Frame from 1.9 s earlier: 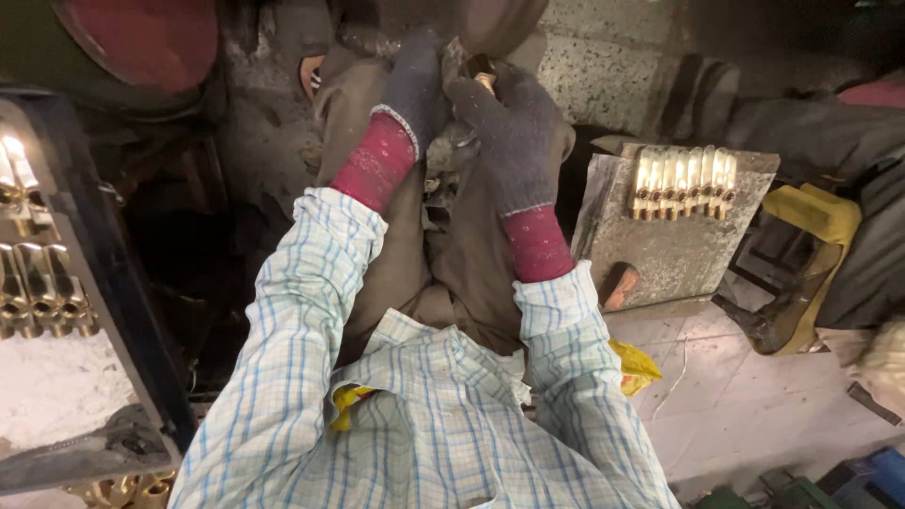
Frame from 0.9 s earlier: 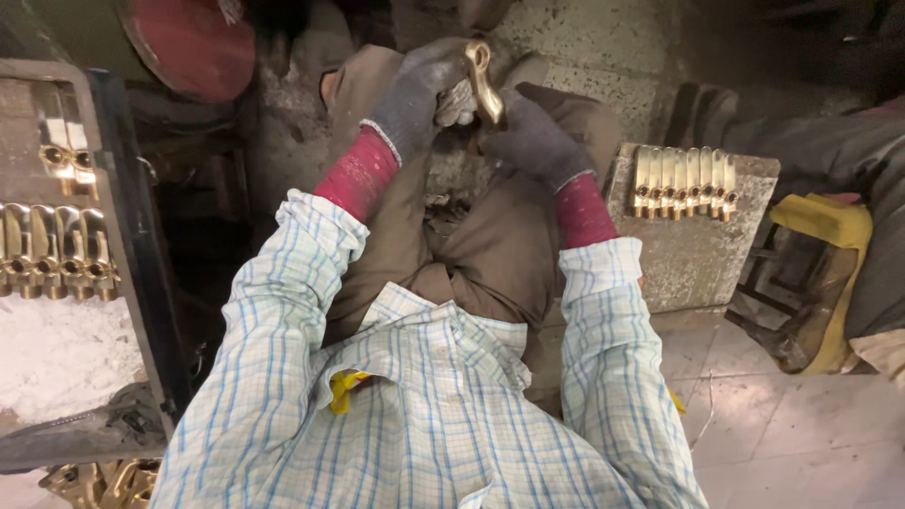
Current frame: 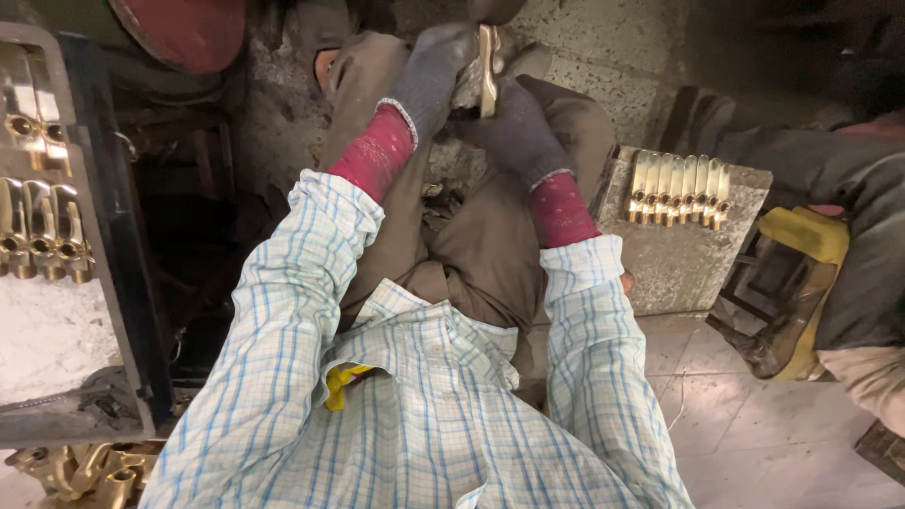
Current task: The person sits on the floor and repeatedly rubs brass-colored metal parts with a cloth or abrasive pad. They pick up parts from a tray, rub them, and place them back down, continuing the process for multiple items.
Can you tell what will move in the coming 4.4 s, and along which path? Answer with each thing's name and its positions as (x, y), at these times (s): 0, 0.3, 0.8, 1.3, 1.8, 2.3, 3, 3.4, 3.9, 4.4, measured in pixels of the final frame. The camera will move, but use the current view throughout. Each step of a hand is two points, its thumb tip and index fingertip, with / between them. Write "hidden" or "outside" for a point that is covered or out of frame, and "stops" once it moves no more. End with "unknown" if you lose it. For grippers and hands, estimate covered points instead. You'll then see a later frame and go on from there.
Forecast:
brass tap body: (488, 71) (488, 69) (476, 58) (483, 84) (489, 56) (475, 55) (491, 63) (496, 57) (516, 74) (495, 39)
small grey rag: (468, 88) (469, 84) (461, 84) (454, 96) (463, 72) (450, 62) (465, 72) (469, 66) (447, 101) (447, 64)
left hand: (472, 38)/(492, 41) (467, 37)/(480, 37) (459, 35)/(479, 46) (467, 74)/(474, 55) (468, 20)/(492, 27) (446, 34)/(453, 49) (462, 31)/(472, 41) (470, 43)/(476, 52) (449, 52)/(466, 51) (441, 7)/(456, 5)
right hand: (461, 129)/(480, 104) (475, 135)/(476, 138) (496, 111)/(482, 81) (471, 145)/(464, 141) (478, 111)/(461, 107) (471, 106)/(460, 81) (489, 108)/(475, 91) (504, 85)/(482, 83) (536, 101)/(537, 74) (519, 39)/(514, 36)

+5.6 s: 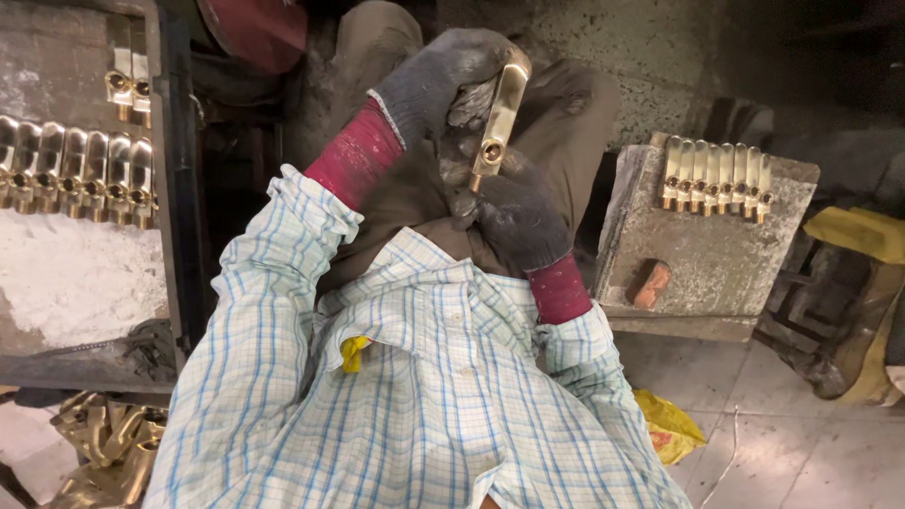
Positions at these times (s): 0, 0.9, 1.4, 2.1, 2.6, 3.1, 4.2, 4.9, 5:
brass tap body: (499, 122) (284, 56) (225, 58) (70, 25) outside outside hidden hidden hidden
brass tap body: (672, 173) (672, 173) (672, 173) (672, 173) (672, 173) (672, 173) (672, 173) (827, 126) (827, 123)
left hand: (500, 57)/(518, 73) (319, 98)/(301, 58) (239, 96)/(211, 76) unknown
right hand: (467, 194)/(456, 173) (457, 159)/(470, 122) (460, 146)/(462, 140) (463, 143)/(460, 137) (448, 152)/(448, 141) (493, 145)/(484, 142) (719, 163)/(756, 159) (726, 166)/(764, 162) (726, 166)/(764, 159)

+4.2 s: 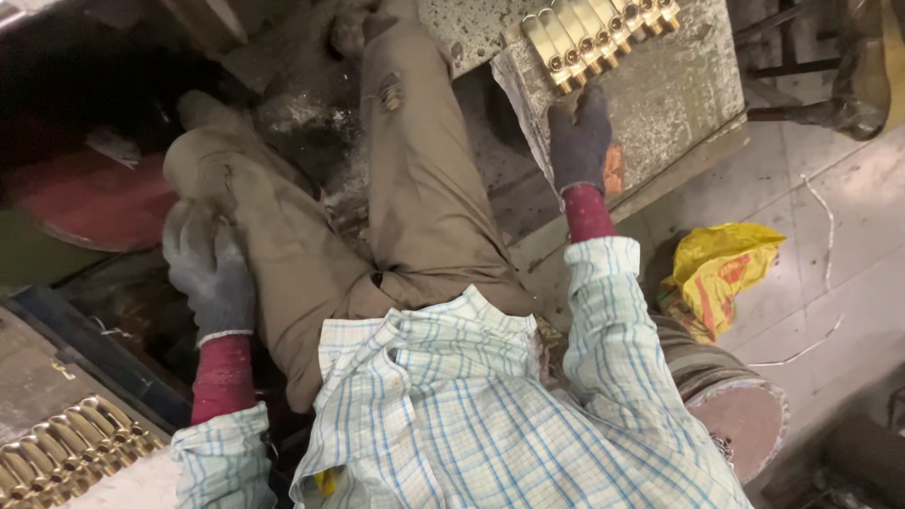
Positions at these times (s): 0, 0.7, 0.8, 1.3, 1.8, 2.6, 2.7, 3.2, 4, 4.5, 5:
brass tap body: (544, 52) (568, 56) (565, 54) (504, 58) (273, 113) (254, 96) (259, 99) (255, 103) (317, 176) (296, 71) (290, 56)
small grey rag: hidden hidden hidden hidden (232, 154) (235, 128) (236, 129) (246, 154) (266, 201) (278, 134) (280, 105)
left hand: (223, 230)/(207, 213) (189, 213)/(194, 197) (193, 218)/(198, 202) (167, 182)/(158, 169) (190, 98)/(221, 95) (179, 92)/(196, 96) (183, 97)/(197, 100) (173, 105)/(179, 106) (245, 156)/(275, 158) (242, 92)/(255, 87) (229, 69)/(248, 74)
right hand: (552, 108)/(581, 82) (566, 99)/(594, 75) (565, 99)/(592, 73) (553, 83)/(564, 55) (328, 115)/(319, 97) (293, 96)/(286, 93) (289, 94)/(282, 94) (305, 95)/(286, 104) (337, 183)/(328, 161) (312, 41)/(291, 21) (304, 39)/(295, 16)

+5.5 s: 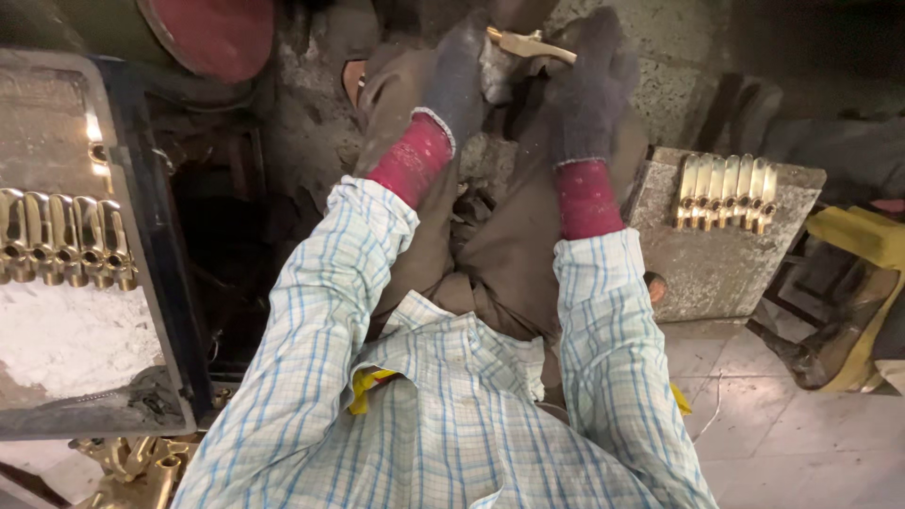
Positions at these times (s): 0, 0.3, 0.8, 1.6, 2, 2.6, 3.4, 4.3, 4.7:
brass tap body: (530, 47) (525, 50) (527, 66) (513, 50) (508, 66) (523, 73) (510, 63) (513, 59) (513, 56)
small grey rag: (495, 73) (493, 76) (482, 71) (486, 55) (483, 56) (474, 71) (479, 70) (481, 64) (484, 62)
left hand: (473, 18)/(490, 40) (469, 23)/(481, 48) (476, 23)/(484, 50) (475, 17)/(487, 41) (488, 43)/(495, 50) (469, 26)/(487, 40) (478, 36)/(488, 35) (477, 25)/(488, 44) (491, 52)/(491, 50)
right hand: (566, 65)/(606, 12) (564, 53)/(596, 7) (540, 99)/(542, 92) (502, 67)/(496, 60) (498, 87)/(506, 71) (527, 125)/(549, 88) (521, 85)/(533, 65) (519, 89)/(522, 65) (529, 79)/(522, 74)

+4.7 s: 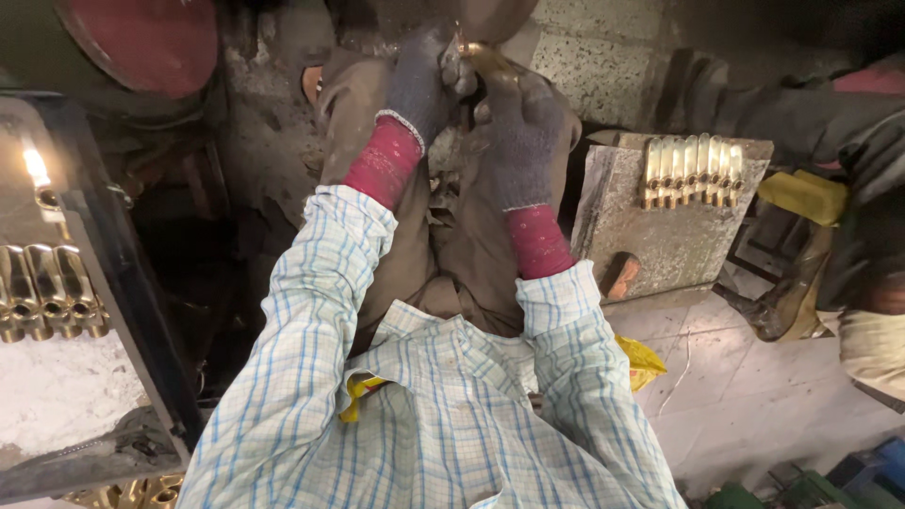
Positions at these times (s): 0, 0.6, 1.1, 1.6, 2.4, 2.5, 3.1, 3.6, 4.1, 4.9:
brass tap body: (484, 58) (462, 46) (493, 66) (480, 38) (488, 41) (486, 42) (488, 40) (466, 36) (514, 143) (496, 59)
small grey rag: (454, 65) (433, 56) (434, 91) (438, 69) (438, 74) (438, 75) (438, 79) (419, 71) (447, 120) (469, 52)
left hand: (460, 55)/(461, 52) (427, 28)/(434, 31) (426, 35)/(450, 38) (417, 19)/(442, 38) (451, 37)/(458, 15) (446, 36)/(454, 18) (443, 24)/(446, 36) (416, 21)/(426, 29) (450, 84)/(467, 80) (468, 30)/(485, 32)
right hand: (501, 81)/(493, 76) (491, 74)/(484, 69) (532, 82)/(533, 61) (531, 38)/(526, 41) (503, 68)/(516, 35) (503, 72)/(518, 37) (499, 65)/(520, 32) (493, 68)/(505, 51) (495, 171)/(491, 130) (480, 75)/(484, 68)

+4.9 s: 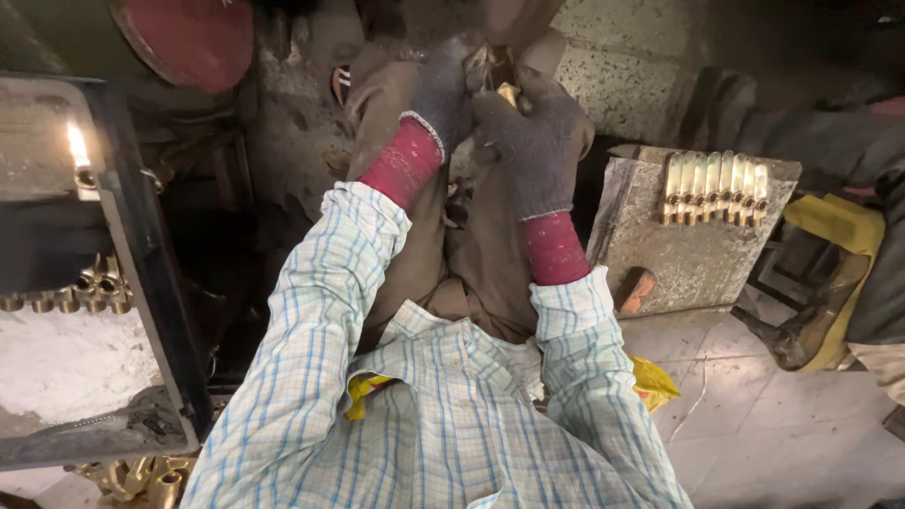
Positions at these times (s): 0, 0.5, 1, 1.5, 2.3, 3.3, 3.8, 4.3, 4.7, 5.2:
brass tap body: (502, 78) (500, 73) (497, 92) (487, 84) (478, 74) (497, 165) (490, 89) stops
small grey rag: (477, 68) (467, 74) (470, 104) (469, 97) (465, 86) (468, 194) (463, 99) (464, 87) stops
left hand: (475, 47)/(493, 48) (459, 19)/(471, 37) (474, 55)/(500, 65) (470, 49)/(486, 64) (459, 51)/(470, 74) (480, 146)/(500, 135) (466, 60)/(479, 67) (452, 56)/(466, 68) stops
right hand: (483, 97)/(487, 89) (497, 107)/(507, 94) (491, 144)/(514, 123) (477, 133)/(495, 121) (494, 112)/(477, 109) (484, 218)/(494, 182) (473, 161)/(466, 155) (472, 121)/(460, 122) (471, 123)/(464, 114) (471, 129)/(464, 133)

